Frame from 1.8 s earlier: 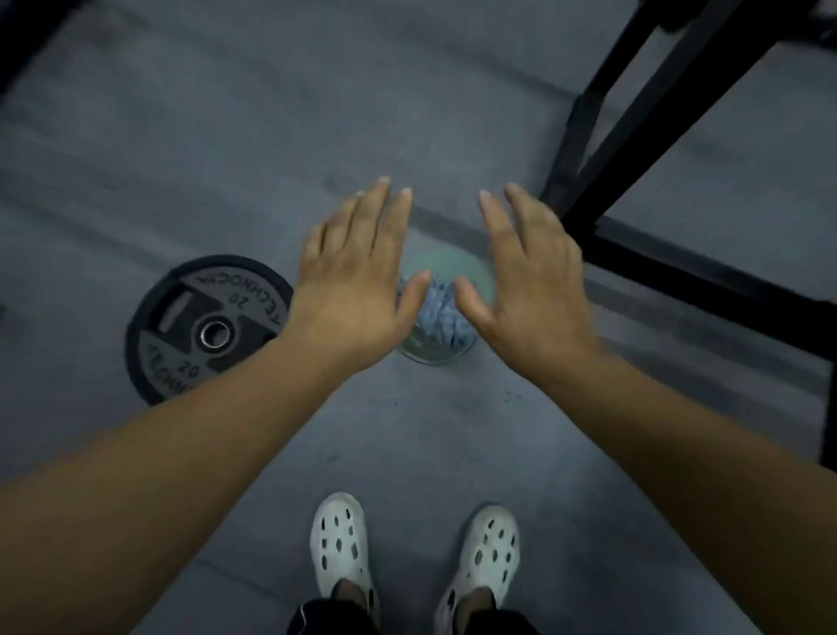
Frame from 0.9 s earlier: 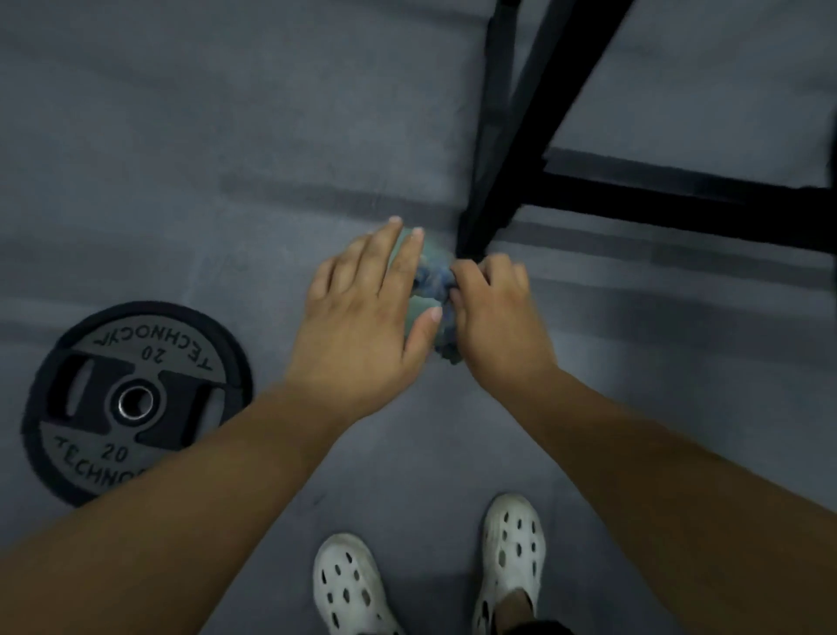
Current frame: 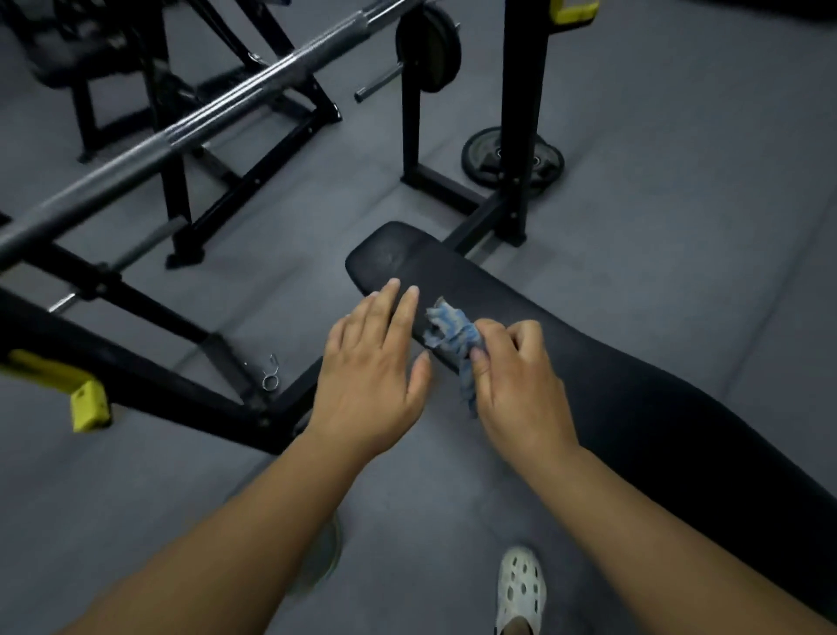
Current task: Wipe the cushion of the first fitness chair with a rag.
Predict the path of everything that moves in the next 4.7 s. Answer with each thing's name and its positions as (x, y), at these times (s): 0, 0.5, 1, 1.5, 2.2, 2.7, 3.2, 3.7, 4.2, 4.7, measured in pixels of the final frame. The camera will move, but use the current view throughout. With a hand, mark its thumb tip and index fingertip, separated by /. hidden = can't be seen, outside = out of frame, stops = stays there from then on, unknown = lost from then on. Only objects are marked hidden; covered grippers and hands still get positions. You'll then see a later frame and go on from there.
blue patterned rag: (456, 338) (417, 215) (387, 236) (373, 242) (364, 266) (369, 265) (374, 275) (378, 278) (370, 268) (367, 249)
left hand: (423, 354)/(407, 293) (394, 276)/(382, 243) (383, 265)/(375, 243) (376, 262)/(368, 239) (361, 273)/(355, 250) (368, 275)/(368, 253) (377, 275)/(379, 252) (379, 266)/(373, 254) (354, 266)/(356, 253) (360, 263)/(363, 245)
right hand: (475, 351)/(475, 329) (438, 263)/(439, 251) (405, 246)/(407, 238) (376, 240)/(380, 226) (388, 268)/(376, 259) (386, 268)/(386, 253) (379, 251)/(376, 258) (408, 240)/(411, 234) (380, 263)/(389, 246) (373, 243)/(383, 228)

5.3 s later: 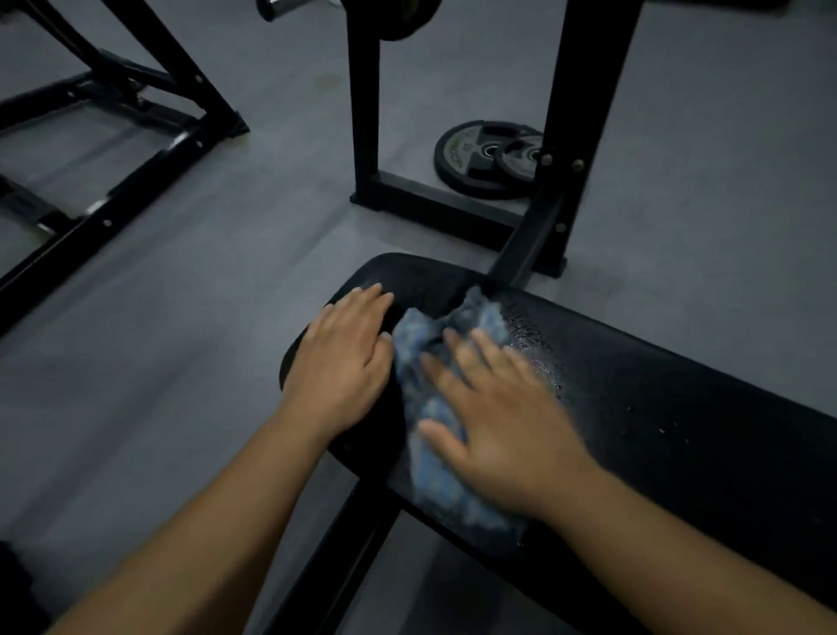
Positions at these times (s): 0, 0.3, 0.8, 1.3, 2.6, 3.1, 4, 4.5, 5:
blue patterned rag: (442, 408) (436, 370) (461, 417) (504, 376) (534, 394) (585, 484) (695, 587) (719, 473) (665, 447)
left hand: (384, 335)/(388, 293) (389, 341)/(393, 294) (387, 344)/(396, 297) (427, 382)/(439, 335) (478, 413)/(490, 363) (509, 433)/(515, 381) (574, 456)/(577, 406) (624, 474)/(619, 417) (624, 476)/(620, 420)
right hand: (425, 415)/(428, 346) (404, 383)/(418, 314) (441, 428)/(438, 354) (481, 378)/(503, 317) (503, 402)/(525, 333) (565, 495)/(555, 410) (693, 626)/(662, 494) (682, 478)/(692, 403) (656, 413)/(658, 352)

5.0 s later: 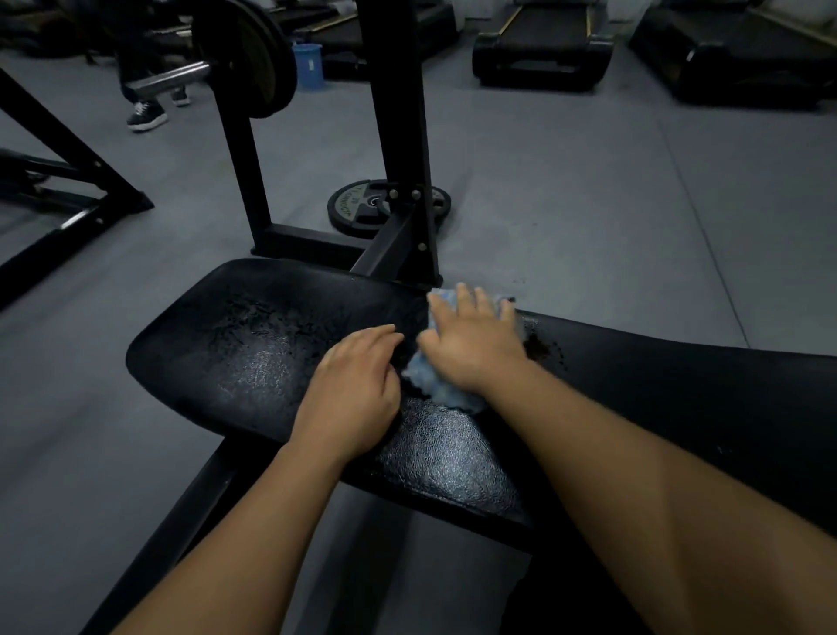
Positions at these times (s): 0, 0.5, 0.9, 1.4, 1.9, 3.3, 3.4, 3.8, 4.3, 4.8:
blue patterned rag: (445, 360) (461, 366) (472, 384) (502, 436) (595, 427) (591, 398) (599, 440) (671, 481) (713, 488) (716, 413)
left hand: (388, 369)/(397, 339) (385, 372)/(397, 332) (393, 370)/(402, 336) (446, 399)/(443, 361) (499, 419)/(495, 385) (524, 421)/(522, 385) (543, 425)/(540, 386) (612, 449)/(609, 414) (614, 450)/(611, 412) (640, 416)/(633, 375)
right hand: (425, 331)/(431, 293) (412, 371)/(432, 319) (418, 404)/(438, 346) (466, 476)/(464, 397) (597, 446)/(564, 387) (543, 396)/(561, 345) (560, 469)/(557, 398) (644, 508)/(627, 439) (695, 538)/(670, 457) (681, 404)/(709, 348)

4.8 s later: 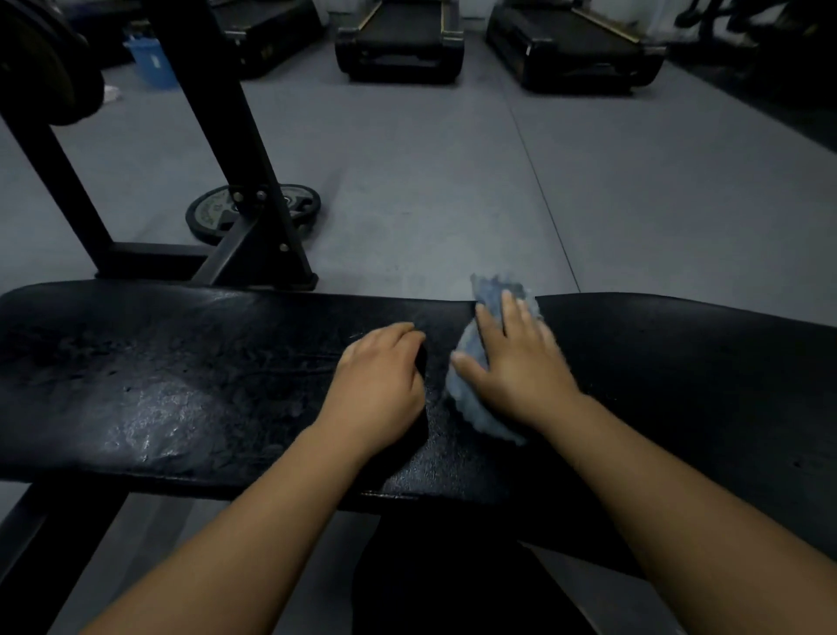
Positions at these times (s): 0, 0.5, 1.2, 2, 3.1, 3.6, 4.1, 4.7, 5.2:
blue patterned rag: (487, 354) (477, 349) (481, 356) (550, 426) (599, 431) (582, 367) (593, 355) (669, 439) (700, 464)
left hand: (413, 367)/(422, 335) (425, 363)/(428, 336) (431, 367)/(437, 342) (477, 406)/(485, 371) (559, 432)/(534, 387) (540, 368)/(520, 328) (532, 373)/(520, 330) (606, 434)/(600, 388) (608, 428)/(598, 387)
right hand: (456, 351)/(482, 301) (451, 331)/(459, 294) (445, 354)/(452, 309) (525, 470)/(527, 407) (586, 439)/(570, 370) (571, 378)/(549, 333) (573, 345)/(573, 309) (650, 477)/(625, 408) (716, 497)/(666, 420)

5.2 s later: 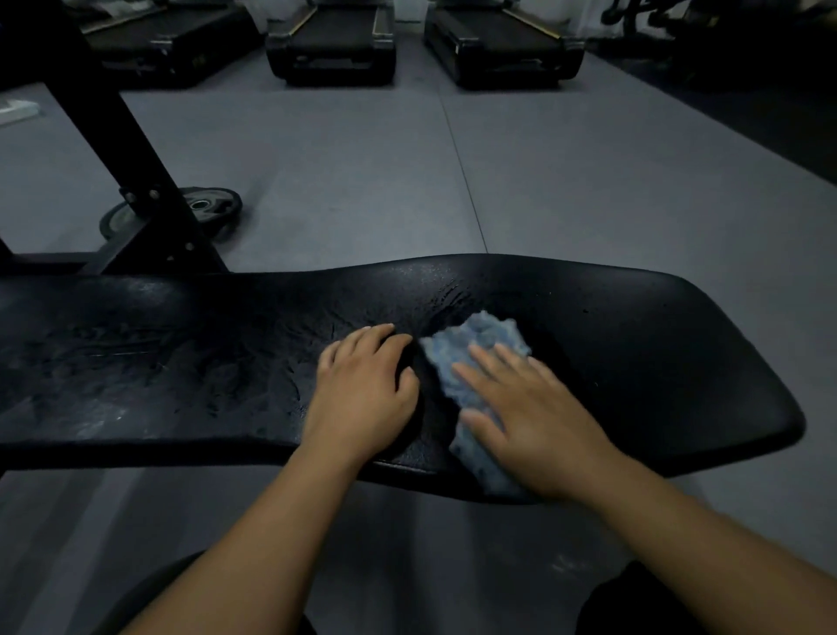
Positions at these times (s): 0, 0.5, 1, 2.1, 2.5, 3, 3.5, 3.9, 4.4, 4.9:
blue patterned rag: (473, 386) (489, 357) (489, 304) (535, 383) (566, 380) (590, 362) (564, 324) (565, 324) (648, 378) (669, 363)
left hand: (406, 366)/(407, 333) (427, 341)/(427, 311) (428, 339)/(426, 309) (469, 364)/(461, 334) (512, 390)/(505, 355) (545, 360)/(544, 331) (532, 358)/(525, 340) (536, 351)/(522, 326) (535, 355)/(529, 329) (605, 397)/(591, 373)
right hand: (470, 409)/(459, 355) (478, 357)/(472, 314) (469, 291)/(478, 261) (500, 389)/(504, 345) (532, 388)/(533, 336) (572, 371)/(558, 326) (553, 321)/(544, 289) (562, 329)/(536, 298) (639, 392)/(625, 351) (645, 355)/(653, 321)

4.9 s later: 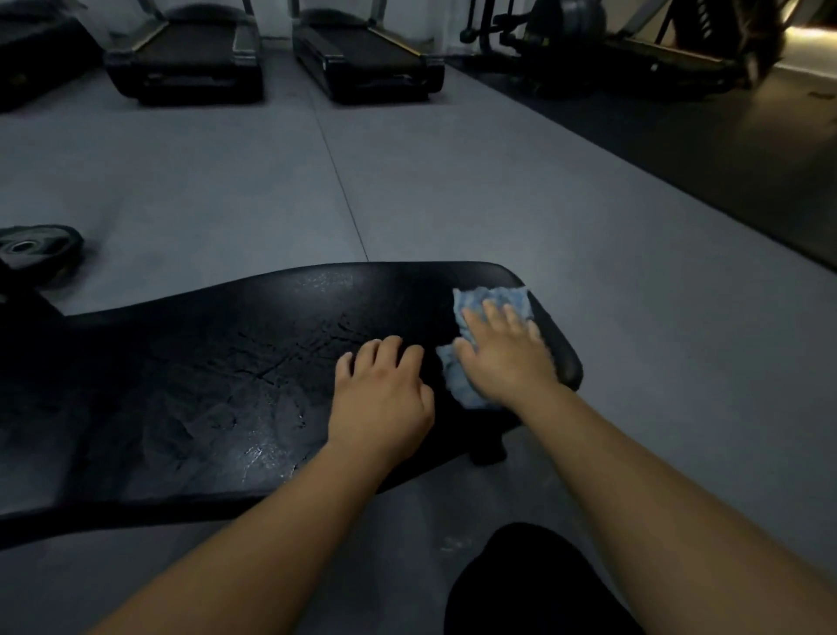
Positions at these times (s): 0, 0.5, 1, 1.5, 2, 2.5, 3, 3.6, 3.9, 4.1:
blue patterned rag: (484, 340) (481, 325) (467, 319) (496, 341) (506, 348) (499, 354) (510, 303) (519, 318) (548, 298) (522, 279)
left hand: (418, 383)/(414, 362) (440, 353)/(433, 329) (439, 346)/(431, 332) (442, 349)/(432, 331) (441, 352)/(435, 331) (450, 351)/(444, 333) (487, 299)/(481, 296) (474, 285)/(485, 297) (503, 229)/(503, 246) (516, 200)/(523, 212)
right hand: (461, 338)/(470, 305) (456, 329)/(460, 295) (453, 325)/(446, 294) (482, 347)/(466, 312) (487, 350)/(487, 314) (498, 359)/(477, 345) (528, 260)/(490, 285) (564, 296)/(549, 263) (586, 288)/(567, 278) (552, 309)/(529, 305)

